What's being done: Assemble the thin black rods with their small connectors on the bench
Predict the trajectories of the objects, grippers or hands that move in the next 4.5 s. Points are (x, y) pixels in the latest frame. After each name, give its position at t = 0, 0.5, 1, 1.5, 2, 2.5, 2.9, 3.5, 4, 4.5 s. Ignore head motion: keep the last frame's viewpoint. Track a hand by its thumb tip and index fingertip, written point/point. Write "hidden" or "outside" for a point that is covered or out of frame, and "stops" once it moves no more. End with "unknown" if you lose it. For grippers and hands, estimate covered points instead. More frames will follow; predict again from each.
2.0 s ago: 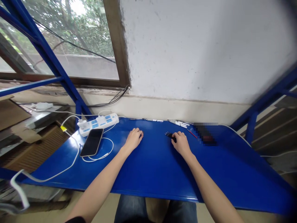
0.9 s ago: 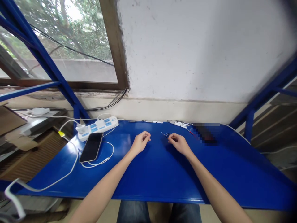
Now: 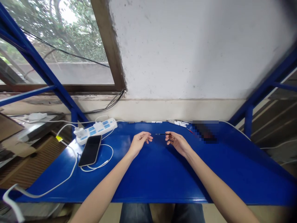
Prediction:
thin black rod: (161, 134) (159, 136) (158, 139) (158, 144) (158, 147) stops
thin black rod: hidden hidden hidden hidden hidden hidden hidden (169, 140) (164, 137) (163, 136)
left hand: (150, 134)/(151, 135) (153, 137)/(152, 136) (154, 138)/(153, 140) (144, 135)/(147, 136) (141, 139)/(142, 137) (142, 139)/(143, 141) (144, 139)/(145, 140) (151, 139)/(152, 139) (151, 137)/(152, 136) (150, 134)/(150, 139)
right hand: (171, 133)/(166, 133) (170, 132)/(164, 134) (164, 141)/(160, 139) (164, 146)/(160, 147) (163, 148)/(160, 148) (166, 142)/(163, 141) (173, 140)/(171, 138) (172, 140)/(171, 141) (167, 136)/(168, 139) (170, 134)/(167, 135)

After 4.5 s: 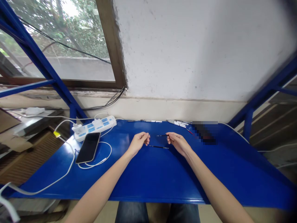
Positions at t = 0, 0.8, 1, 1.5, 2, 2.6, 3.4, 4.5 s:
thin black rod: (163, 136) (159, 134) (159, 135) (158, 139) (160, 140) (158, 142) (157, 145) (158, 146)
left hand: (150, 133)/(149, 138) (153, 135)/(150, 134) (154, 136)/(151, 135) (155, 139)/(154, 140) (147, 134)/(149, 134) (140, 136)/(142, 135) (141, 137)/(142, 138) (150, 139)/(151, 139)
right hand: (170, 134)/(166, 134) (169, 134)/(165, 133) (169, 135)/(164, 134) (164, 140)/(160, 139) (164, 143)/(161, 143) (160, 146)/(158, 143) (159, 146)/(156, 145) (170, 139)/(169, 141)

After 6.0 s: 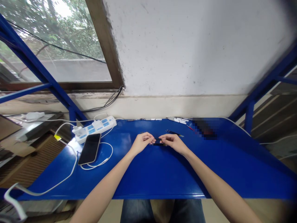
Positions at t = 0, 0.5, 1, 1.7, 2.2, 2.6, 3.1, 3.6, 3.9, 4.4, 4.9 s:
thin black rod: hidden hidden hidden hidden hidden (170, 136) (163, 134) (159, 132) (159, 134) (158, 138) (161, 136)
left hand: (155, 138)/(153, 139) (152, 137)/(153, 138) (141, 135)/(143, 133) (141, 135)/(143, 135) (146, 135)/(147, 136) (151, 137)/(153, 139) (151, 135)/(150, 134) (153, 134)/(151, 134) (153, 135)/(151, 134) (155, 137)/(153, 138) (147, 133)/(149, 132)
right hand: (162, 140)/(159, 139) (162, 141)/(160, 142) (163, 141)/(160, 141) (162, 143)/(158, 141) (174, 136)/(172, 134) (172, 136)/(172, 138) (166, 134)/(166, 137) (168, 132)/(165, 132) (167, 133)/(163, 133) (162, 140)/(159, 139) (165, 139)/(162, 139)

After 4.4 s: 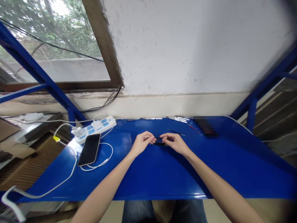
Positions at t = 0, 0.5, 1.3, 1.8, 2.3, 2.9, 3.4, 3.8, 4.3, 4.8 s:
thin black rod: (176, 132) (176, 132) (176, 132) (176, 132) (176, 132) (175, 133) (167, 129) (163, 131) (160, 132) (160, 133)
left hand: (155, 137)/(153, 138) (148, 132)/(150, 132) (142, 133)/(146, 134) (141, 134)/(145, 133) (143, 133)/(148, 132) (147, 134)/(147, 133) (147, 131)/(148, 131) (152, 135)/(151, 133) stops
right hand: (162, 140)/(160, 138) (166, 138)/(163, 138) (160, 146)/(158, 141) (161, 144)/(157, 142) (168, 136)/(165, 133) (179, 134)/(178, 134) (171, 130)/(171, 132) (172, 129)/(170, 129) (170, 131)/(167, 130) (169, 132)/(165, 131)

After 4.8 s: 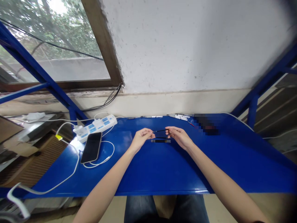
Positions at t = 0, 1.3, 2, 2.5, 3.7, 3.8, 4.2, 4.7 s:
thin black rod: (161, 131) (159, 138) hidden hidden hidden hidden hidden hidden
bunch of thin black rods: hidden (159, 140) (162, 135) (164, 135) (163, 132) (165, 131) (169, 130) (169, 130)
left hand: (153, 132)/(152, 132) (152, 133)/(154, 134) (152, 134)/(154, 133) (159, 143)/(159, 133) (154, 141)/(155, 131) (152, 139)/(152, 130) (146, 136)/(146, 129) (145, 136)/(146, 129)
right hand: (170, 129)/(166, 129) (163, 141)/(160, 137) (167, 137)/(164, 134) (166, 138)/(165, 133) (161, 142)/(162, 129) (162, 140)/(164, 129) (166, 137)/(169, 127) (167, 136)/(169, 127)

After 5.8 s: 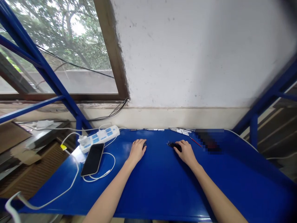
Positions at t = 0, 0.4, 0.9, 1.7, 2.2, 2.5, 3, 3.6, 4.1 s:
thin black rod: hidden hidden hidden hidden hidden hidden hidden (172, 136) (162, 142)
left hand: (145, 145)/(147, 140) (145, 144)/(147, 141) (145, 145)/(147, 142) (144, 145)/(145, 145) (145, 144)/(146, 145) (147, 145)/(148, 147) (154, 144)/(153, 144) stops
right hand: (175, 146)/(175, 144) (175, 147)/(175, 143) (175, 147)/(174, 143) (173, 147)/(173, 143) (174, 145)/(173, 143) (175, 144)/(175, 145) (175, 144)/(176, 146) (174, 137)/(174, 140) (169, 142)/(167, 142)

